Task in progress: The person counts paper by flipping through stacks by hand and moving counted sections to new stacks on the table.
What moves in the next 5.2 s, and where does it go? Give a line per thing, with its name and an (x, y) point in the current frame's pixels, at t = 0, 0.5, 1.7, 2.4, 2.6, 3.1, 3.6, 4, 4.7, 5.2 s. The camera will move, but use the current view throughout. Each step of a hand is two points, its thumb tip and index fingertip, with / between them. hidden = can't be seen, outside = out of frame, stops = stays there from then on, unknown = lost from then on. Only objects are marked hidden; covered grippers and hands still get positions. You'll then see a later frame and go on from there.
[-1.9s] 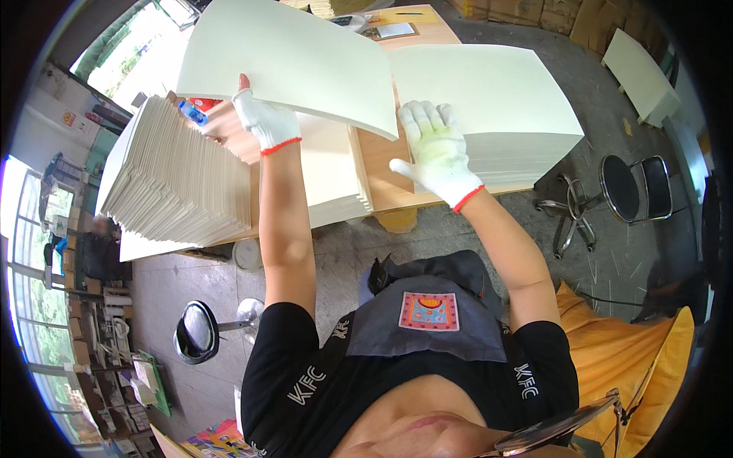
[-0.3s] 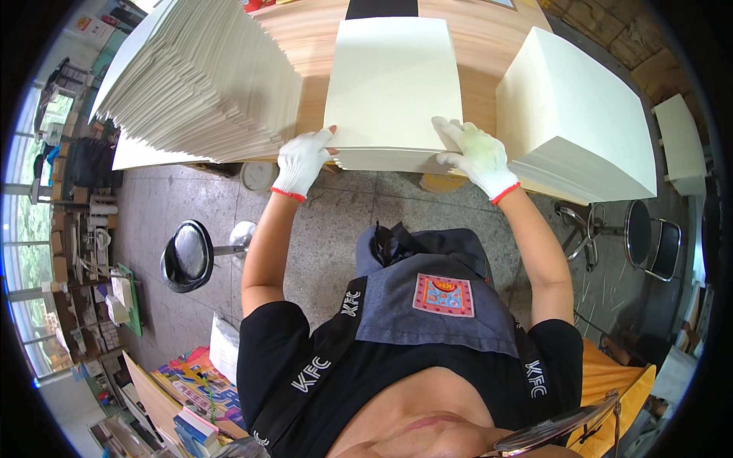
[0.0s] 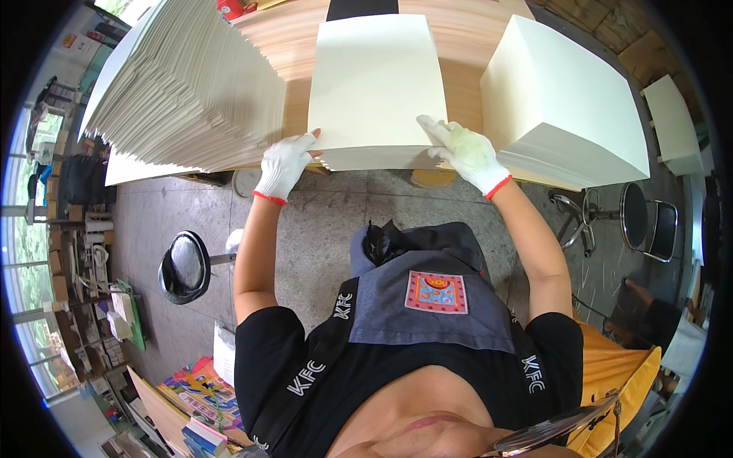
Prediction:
left hand: (319, 154)/(316, 132) (317, 155)/(315, 133) (317, 154)/(313, 136) (469, 121)/(494, 91) (586, 135)/(605, 123) (611, 130)/(619, 124) (621, 143)/(622, 132) (620, 145)/(624, 129) (620, 147)/(627, 135) (620, 147)/(623, 136)
right hand: (435, 151)/(424, 119) (442, 153)/(424, 122) (435, 152)/(426, 123) (616, 161)/(631, 145) (650, 164)/(643, 168) (636, 134)/(632, 140) (650, 147)/(634, 145) stops

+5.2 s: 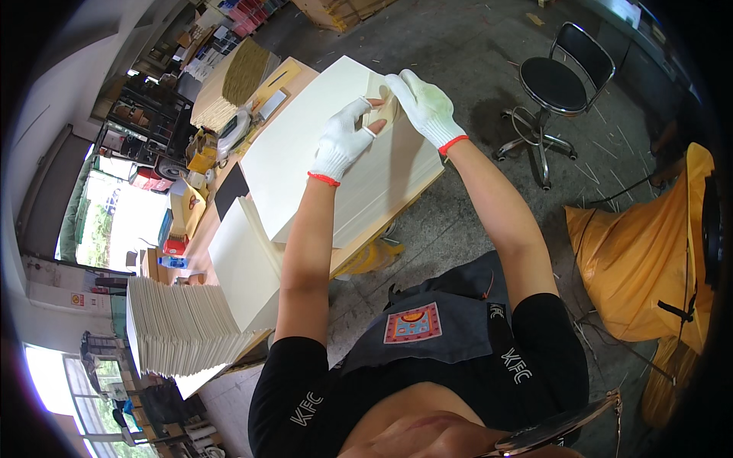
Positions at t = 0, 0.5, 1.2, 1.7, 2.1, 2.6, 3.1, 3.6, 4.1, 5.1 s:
left hand: (379, 123)/(378, 107) (372, 111)/(372, 94) (371, 112)/(375, 99) (370, 114)/(374, 97) (382, 126)/(378, 110) (374, 121)/(378, 106) (381, 122)/(379, 108) (368, 111)/(376, 100) (383, 125)/(377, 109) (371, 115)/(374, 106)

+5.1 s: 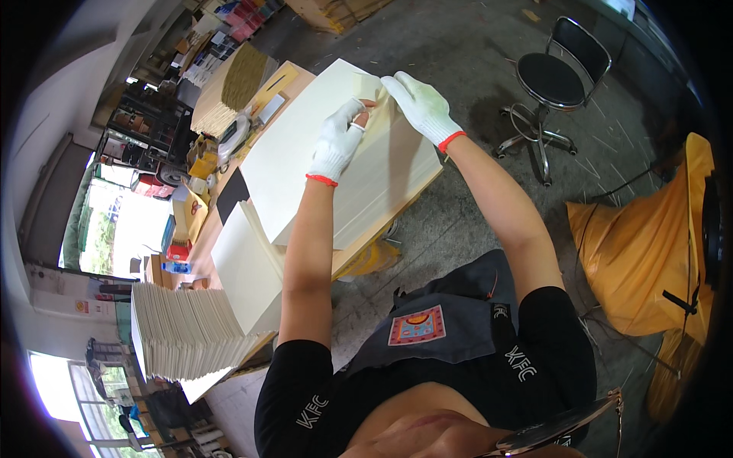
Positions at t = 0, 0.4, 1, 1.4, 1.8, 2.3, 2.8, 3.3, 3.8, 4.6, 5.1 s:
left hand: (368, 117)/(370, 108) (374, 121)/(373, 107) (377, 124)/(374, 108) (372, 122)/(373, 108) (372, 116)/(370, 98) (376, 124)/(376, 110) (377, 125)/(372, 108) (371, 124)/(373, 107) (370, 121)/(374, 104) (367, 128)/(371, 102) (345, 148)/(341, 117)
right hand: (386, 80)/(396, 93) (387, 80)/(396, 91) (387, 81)/(397, 92) (384, 84)/(397, 93) (383, 85)/(397, 94) (384, 85)/(397, 93) (383, 86)/(398, 94) (385, 85)/(397, 93) (384, 85)/(397, 94) (378, 106)/(394, 90) (378, 168)/(365, 128)

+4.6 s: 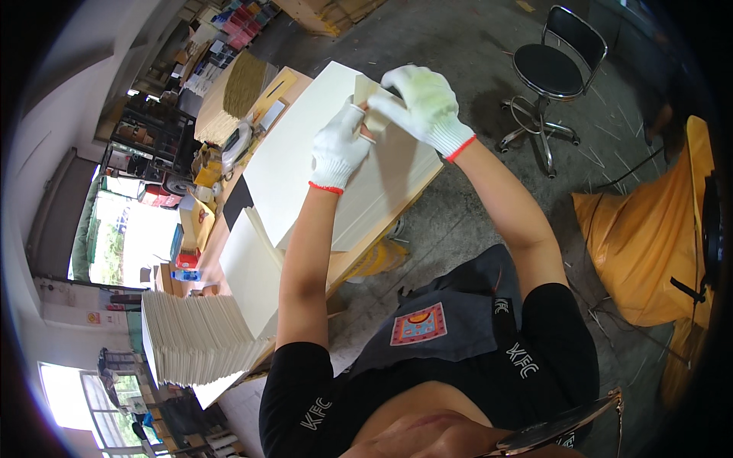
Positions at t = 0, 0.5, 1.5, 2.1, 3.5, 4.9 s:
batch of white paper sheets: (304, 144) (306, 142) (197, 226) (217, 254) (252, 275) (253, 270)
left hand: (364, 128)/(366, 103) (344, 149)/(338, 119) (177, 260)/(178, 245) (202, 296)/(180, 289) (267, 330)/(261, 325) (265, 332)/(257, 322)
right hand: (373, 106)/(389, 89) (377, 167)/(362, 129) (293, 253)/(276, 211) (226, 244)/(217, 219) (312, 275)/(287, 271) (314, 281)/(291, 273)

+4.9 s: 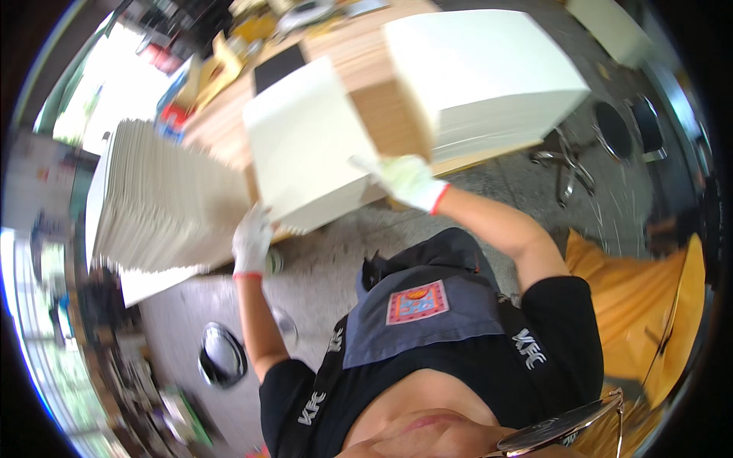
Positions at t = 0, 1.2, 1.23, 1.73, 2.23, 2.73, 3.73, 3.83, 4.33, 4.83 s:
batch of white paper sheets: (481, 55) (461, 48) stops
left hand: (271, 223)/(265, 207) (532, 69)/(538, 65) (532, 69)/(538, 65) (538, 77)/(539, 63) (542, 71)/(544, 61) (544, 81)/(544, 67) (541, 73)/(541, 63) (540, 71)/(542, 60) (542, 81)/(542, 67) (539, 80)/(538, 68)
right hand: (380, 179)/(356, 159) (560, 56)/(559, 66) (563, 55)/(558, 68) (571, 60)/(560, 71) (568, 59)/(559, 72) stops

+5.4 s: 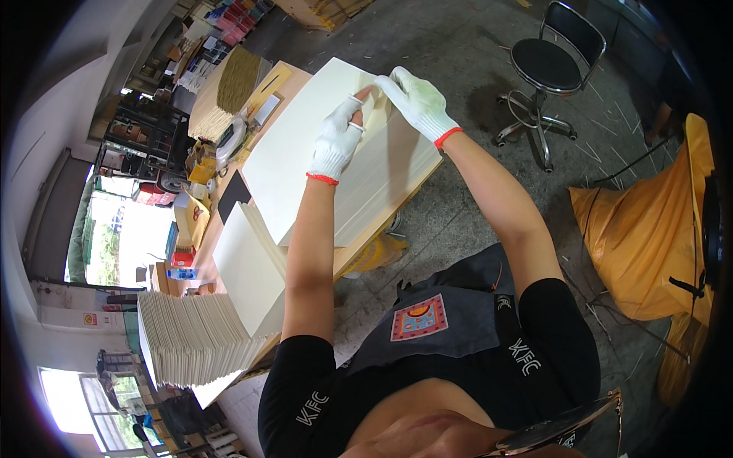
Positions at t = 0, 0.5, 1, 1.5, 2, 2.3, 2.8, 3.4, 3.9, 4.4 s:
right hand: (379, 80)/(394, 90) (379, 80)/(395, 90) (382, 79)/(396, 91) (380, 80)/(394, 90) (381, 80)/(395, 90) (381, 81)/(395, 89) (381, 81)/(395, 92) (392, 98)/(405, 91) (382, 79)/(393, 90) (381, 81)/(393, 92)

